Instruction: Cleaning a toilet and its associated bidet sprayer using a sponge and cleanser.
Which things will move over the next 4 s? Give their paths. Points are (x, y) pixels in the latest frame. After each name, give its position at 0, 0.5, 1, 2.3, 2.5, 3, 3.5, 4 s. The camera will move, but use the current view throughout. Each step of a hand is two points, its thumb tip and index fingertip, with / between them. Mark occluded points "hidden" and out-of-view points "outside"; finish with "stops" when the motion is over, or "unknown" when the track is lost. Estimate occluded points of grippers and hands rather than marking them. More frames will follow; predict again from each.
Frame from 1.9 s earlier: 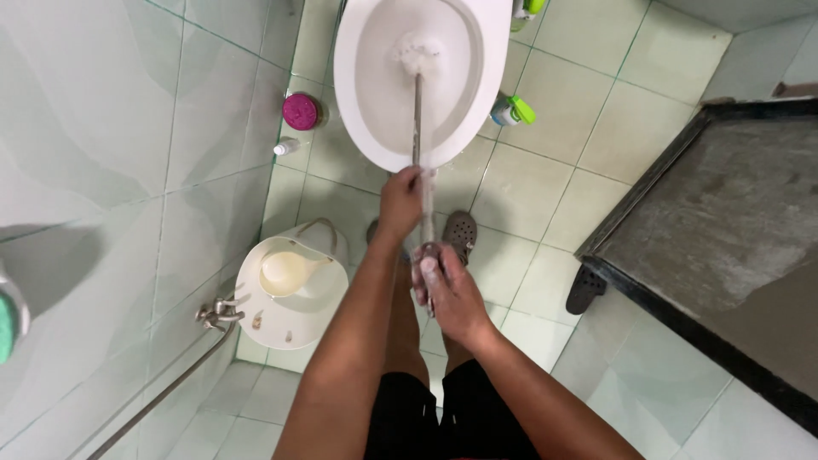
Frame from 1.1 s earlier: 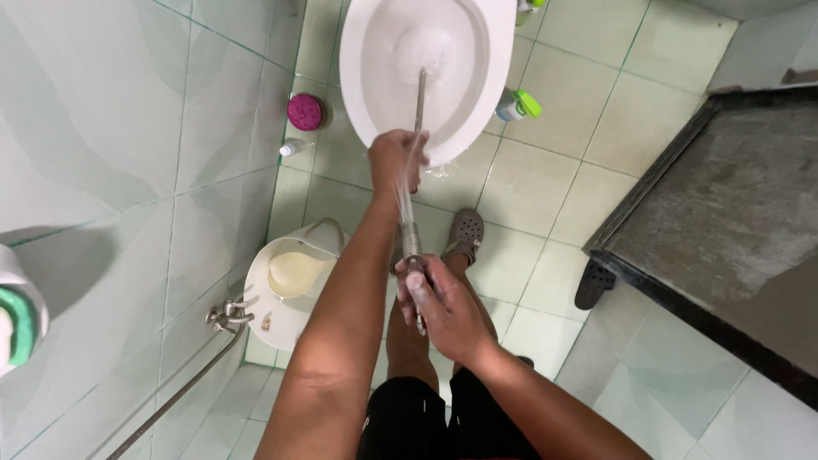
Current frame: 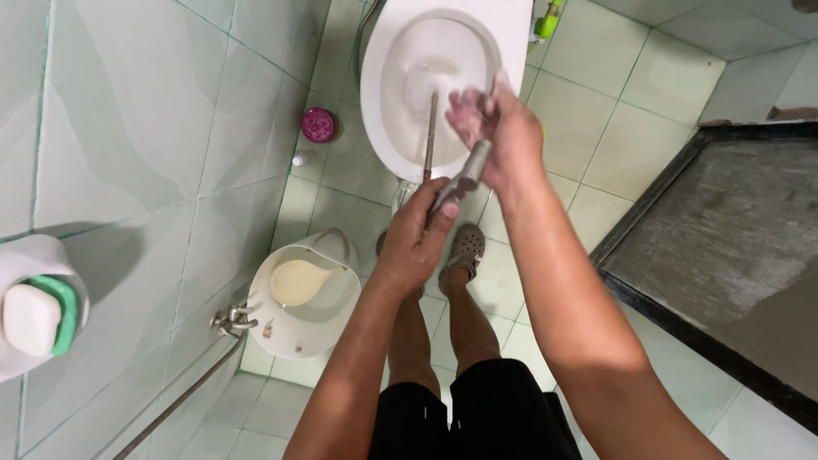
metal bidet sprayer: (460, 184) (465, 241) (447, 198) (511, 156) (562, 166) (593, 180) (647, 184) (683, 190)
left hand: (450, 204)/(449, 181) (457, 256)/(452, 231) (439, 216)/(434, 195) (494, 172)/(501, 144) (540, 184)/(545, 154) (572, 202)/(579, 175) (616, 207)/(629, 172) (654, 215)/(667, 178)
right hand: (500, 80)/(475, 94) (476, 41)/(464, 30) (487, 62)/(475, 37) (506, 166)/(541, 104) (557, 173)/(596, 122) (588, 194)/(624, 137) (643, 197)/(684, 148) (687, 210)/(709, 167)

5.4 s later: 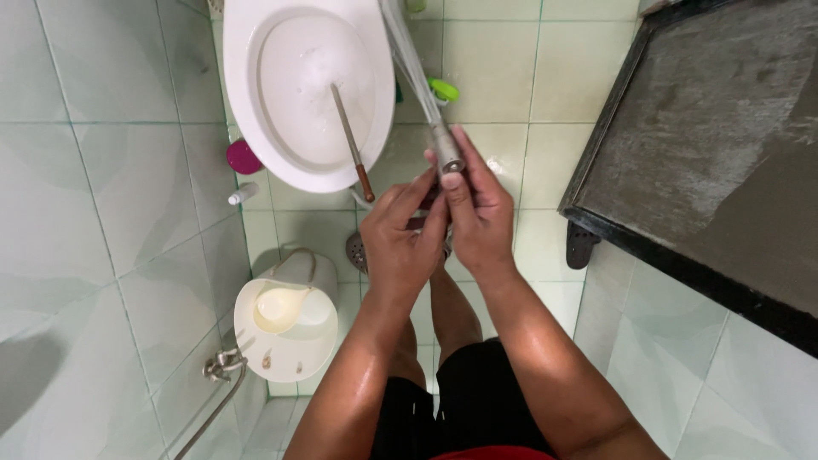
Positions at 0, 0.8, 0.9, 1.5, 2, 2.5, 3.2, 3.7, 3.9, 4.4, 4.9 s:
metal bidet sprayer: (449, 161) (429, 164) (427, 162) (396, 221) (382, 201) (361, 216) (302, 241) (339, 254) (341, 254) (337, 229) (345, 222)
toilet brush with copper-tipped handle: (350, 134) (350, 134) (350, 134) (350, 134) (350, 134) (350, 134) (350, 134) (350, 134) (321, 126) (294, 145) (309, 168)
left hand: (446, 195)/(435, 161) (431, 195)/(419, 169) (427, 194)/(417, 168) (355, 111)/(358, 98) (321, 81)/(327, 61) (297, 112)/(301, 103) (266, 189)/(270, 174) (315, 214)/(299, 202) (319, 192)/(308, 179) (244, 172)/(240, 167) (270, 199)/(262, 198)
right hand: (451, 174)/(460, 129) (432, 179)/(436, 134) (429, 179)/(434, 133) (405, 229)/(400, 184) (391, 211)/(383, 167) (368, 227)/(355, 186) (309, 256)/(296, 222) (343, 261)/(334, 239) (346, 261)/(337, 249) (341, 234)/(336, 224) (347, 228)/(342, 221)

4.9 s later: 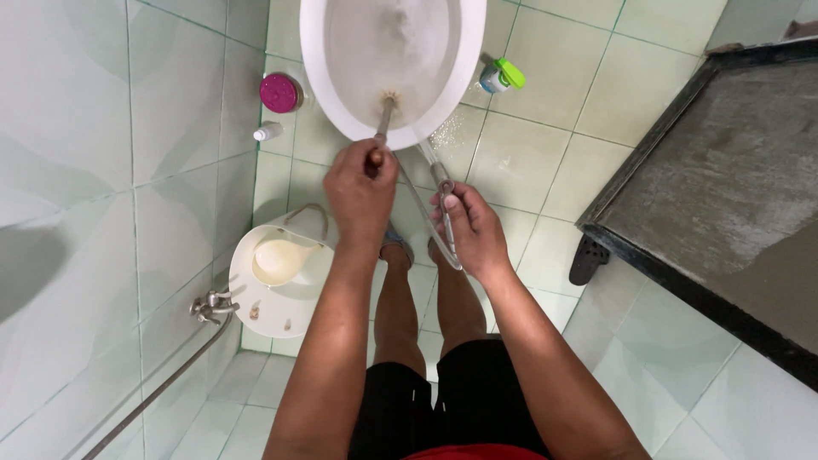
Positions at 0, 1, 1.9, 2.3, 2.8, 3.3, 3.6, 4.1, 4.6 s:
metal bidet sprayer: (445, 192) (430, 198) (427, 191) (395, 209) (364, 203) (372, 172) (369, 165) (427, 169) (447, 227)
toilet brush with copper-tipped handle: (383, 126) (337, 125) (327, 142) (289, 148) (228, 151) (247, 137) (272, 121) (330, 131) (394, 167)
left hand: (384, 147)/(376, 143) (381, 175)/(389, 166) (377, 200)/(387, 195) (353, 188)/(358, 171) (300, 169)/(290, 151) (302, 163)/(287, 146) (314, 154)/(297, 132) (344, 156)/(327, 130) (393, 185)/(385, 160)
right hand: (449, 198)/(440, 190) (434, 205)/(424, 198) (429, 198)/(422, 188) (406, 215)/(397, 196) (371, 218)/(369, 192) (375, 188)/(371, 163) (377, 177)/(374, 150) (430, 181)/(429, 158) (452, 241)/(451, 223)

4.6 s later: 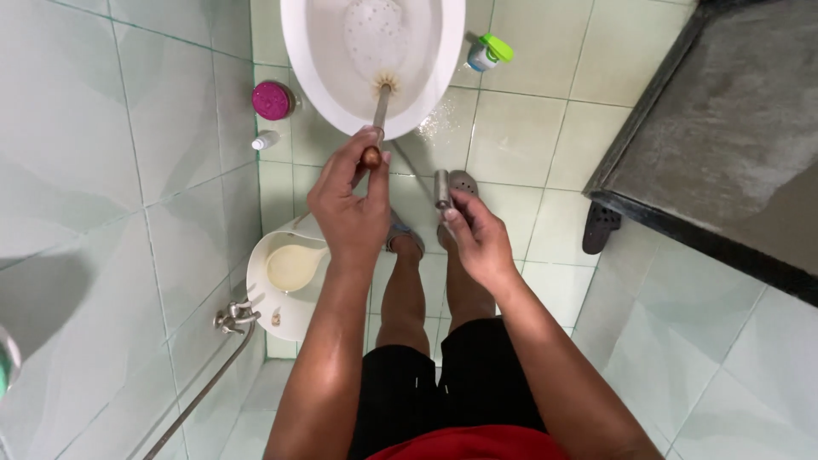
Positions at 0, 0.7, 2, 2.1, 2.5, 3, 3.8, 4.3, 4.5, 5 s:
metal bidet sprayer: (444, 201) (471, 216) (485, 274) (472, 282) (453, 284) (381, 281) (336, 249) (302, 225) (302, 190) (277, 73)
toilet brush with copper-tipped handle: (380, 116) (424, 173) (429, 213) (423, 212) (392, 216) (333, 219) (251, 221) (195, 221) (171, 207) (136, 46)
left hand: (385, 156)/(375, 132) (438, 199)/(435, 181) (427, 245)/(424, 236) (419, 245)/(413, 237) (390, 246)/(374, 234) (338, 246)/(321, 240) (268, 251)/(248, 239) (227, 255)/(200, 250) (206, 236)/(174, 233) (164, 88)/(133, 74)
right hand: (450, 213)/(447, 196) (477, 223)/(469, 206) (492, 283)/(483, 267) (481, 289)/(473, 273) (459, 292)/(451, 276) (387, 291)/(384, 272) (315, 281)/(305, 259) (299, 227)/(293, 205) (302, 198)/(299, 179) (275, 74)/(275, 56)

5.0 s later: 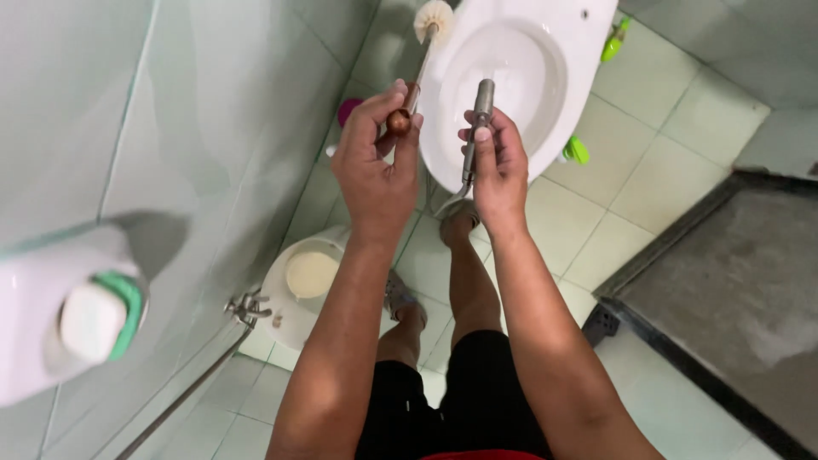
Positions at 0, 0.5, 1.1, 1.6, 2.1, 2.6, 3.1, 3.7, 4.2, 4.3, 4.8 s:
metal bidet sprayer: (479, 125) outside outside outside outside (496, 19) (496, 126) (429, 256) (419, 285) (431, 290) (464, 281)
toilet brush with copper-tipped handle: (419, 70) outside hidden hidden hidden hidden hidden hidden hidden hidden hidden
left hand: (415, 115)/(402, 93) outside outside unknown
right hand: (482, 128)/(481, 108) outside outside outside outside (504, 18)/(495, 10) (503, 133)/(490, 121) (433, 251)/(425, 239) (425, 295)/(417, 281) (435, 299)/(428, 284) (469, 281)/(461, 271)

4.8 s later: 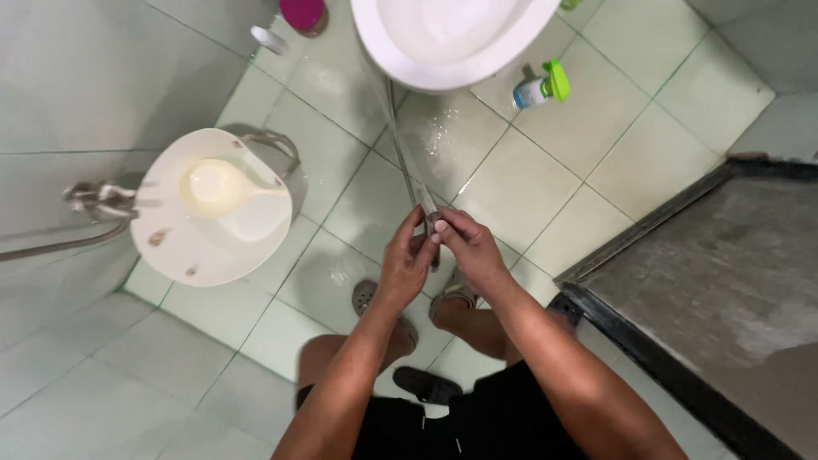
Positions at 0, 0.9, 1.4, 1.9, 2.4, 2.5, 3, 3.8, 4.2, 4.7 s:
metal bidet sprayer: (433, 225) (477, 238) (507, 242) (512, 232) (498, 223) (497, 219) (507, 203) (584, 187) (602, 175) (620, 162)
left hand: (435, 238)/(422, 206) (472, 249)/(477, 231) (501, 253)/(507, 237) (504, 243)/(508, 223) (489, 233)/(501, 215) (487, 232)/(498, 214) (496, 216)/(507, 201) (562, 211)/(574, 196) (581, 202)/(592, 184) (595, 199)/(603, 176)
right hand: (441, 224)/(432, 213) (490, 134)/(482, 139) (517, 164)/(508, 164) (526, 240)/(511, 212) (497, 229)/(498, 208) (496, 227)/(494, 205) (504, 211)/(495, 198) (586, 192)/(580, 170) (602, 179)/(595, 158) (642, 158)/(632, 139)

